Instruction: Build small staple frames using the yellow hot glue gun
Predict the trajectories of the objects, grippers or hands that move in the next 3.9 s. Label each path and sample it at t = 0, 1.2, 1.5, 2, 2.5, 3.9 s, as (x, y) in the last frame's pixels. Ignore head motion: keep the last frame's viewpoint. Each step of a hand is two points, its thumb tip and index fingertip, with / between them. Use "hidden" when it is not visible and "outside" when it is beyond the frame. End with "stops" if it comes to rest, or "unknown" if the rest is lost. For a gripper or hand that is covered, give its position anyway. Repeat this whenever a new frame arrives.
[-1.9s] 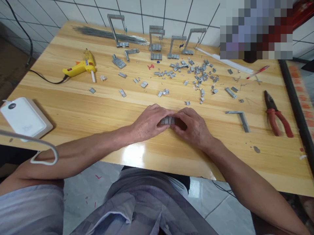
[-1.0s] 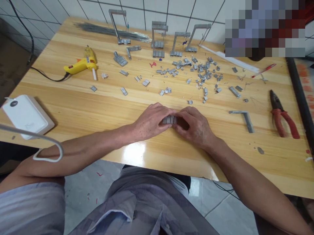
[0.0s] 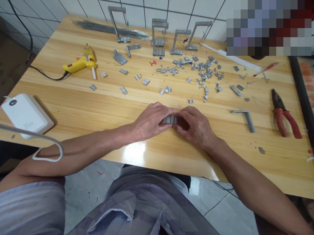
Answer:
short row of joined staple blocks: (170, 119) (167, 108) (168, 111) (165, 108) (165, 108) (169, 118)
left hand: (169, 123)/(178, 115) (167, 112)/(167, 105) (167, 114)/(169, 108) (165, 112)/(167, 106) (165, 111)/(167, 105) (167, 121)/(173, 114)
right hand: (176, 124)/(172, 116) (178, 121)/(174, 123) (182, 118)/(178, 118) (177, 117)/(176, 119) (177, 114)/(178, 121) (185, 111)/(184, 110)

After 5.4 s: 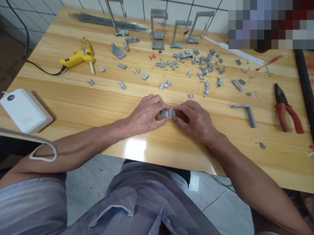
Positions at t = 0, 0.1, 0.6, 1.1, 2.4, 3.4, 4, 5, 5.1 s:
short row of joined staple blocks: (169, 114) (169, 112) (169, 103) (173, 108) (174, 111) (169, 109) (169, 111) (178, 102) (174, 107)
left hand: (165, 116)/(168, 112) (167, 116)/(169, 111) (170, 98)/(171, 107) (175, 107)/(172, 112) (177, 109)/(172, 116) (169, 115)/(171, 108) (165, 114)/(170, 109) (163, 100)/(165, 96) (163, 98)/(165, 96)
right hand: (175, 117)/(173, 112) (176, 115)/(173, 110) (184, 108)/(181, 102) (175, 113)/(180, 110) (175, 114)/(181, 114) (179, 109)/(179, 102) (176, 113)/(171, 108) (179, 109)/(178, 102) (179, 110)/(177, 104)

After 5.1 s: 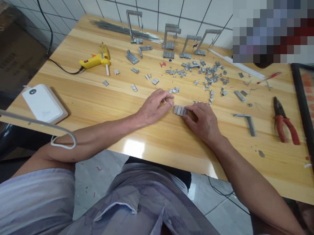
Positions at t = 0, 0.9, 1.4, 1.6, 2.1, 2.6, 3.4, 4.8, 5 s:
left hand: (171, 103)/(173, 100) (165, 109)/(171, 112) (166, 110)/(171, 113) (166, 110)/(173, 111) (165, 111)/(172, 112) (170, 110)/(170, 112) (160, 100)/(161, 102) (125, 51)/(119, 42) (114, 41)/(111, 37)

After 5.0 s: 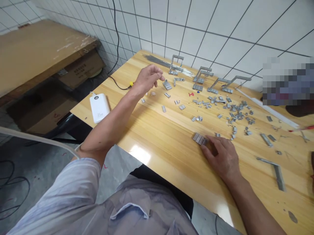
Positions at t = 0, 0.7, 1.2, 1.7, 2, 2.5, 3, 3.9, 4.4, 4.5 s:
short row of joined staple blocks: (199, 139) (196, 144) (196, 142) (194, 140) (193, 139) (194, 139) (193, 139) (195, 139) (198, 142) (199, 141)
L-shaped staple piece: (276, 168) (276, 168) (276, 168) (276, 168) (276, 168) (276, 168) (276, 168) (278, 162) (236, 137) (227, 133)
left hand: (161, 76)/(160, 74) (189, 143)/(191, 138) (190, 145)/(195, 137) (197, 144)/(196, 139) (196, 143)/(197, 136) (197, 144)/(198, 137) (194, 144)/(196, 137) (198, 142)/(200, 136) (202, 134)/(197, 138) (204, 136)/(199, 139)
right hand: (203, 146)/(203, 137) (203, 150)/(201, 142) (201, 148)/(200, 142) (206, 142)/(199, 138) (206, 141)/(200, 138) (210, 141)/(206, 139) (302, 180)/(300, 181) (283, 170)/(279, 173) (230, 142)/(231, 146) (221, 139)/(223, 143)

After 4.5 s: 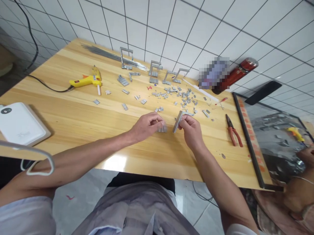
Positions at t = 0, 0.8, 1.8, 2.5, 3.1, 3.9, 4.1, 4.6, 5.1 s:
L-shaped staple piece: (181, 116) (171, 116) (173, 119) (171, 116) (176, 118) (172, 122) (173, 123) (173, 125) (172, 125)
left hand: (165, 123)/(162, 126) (169, 127)/(163, 128) (165, 127)/(164, 127) (167, 127)/(163, 128) (164, 129)/(163, 124) (157, 131)/(156, 128) stops
right hand: (177, 121)/(180, 124) (168, 122)/(167, 123) (165, 126)/(164, 126) (164, 125)/(163, 123) (167, 125)/(166, 127) (166, 128)/(165, 129) stops

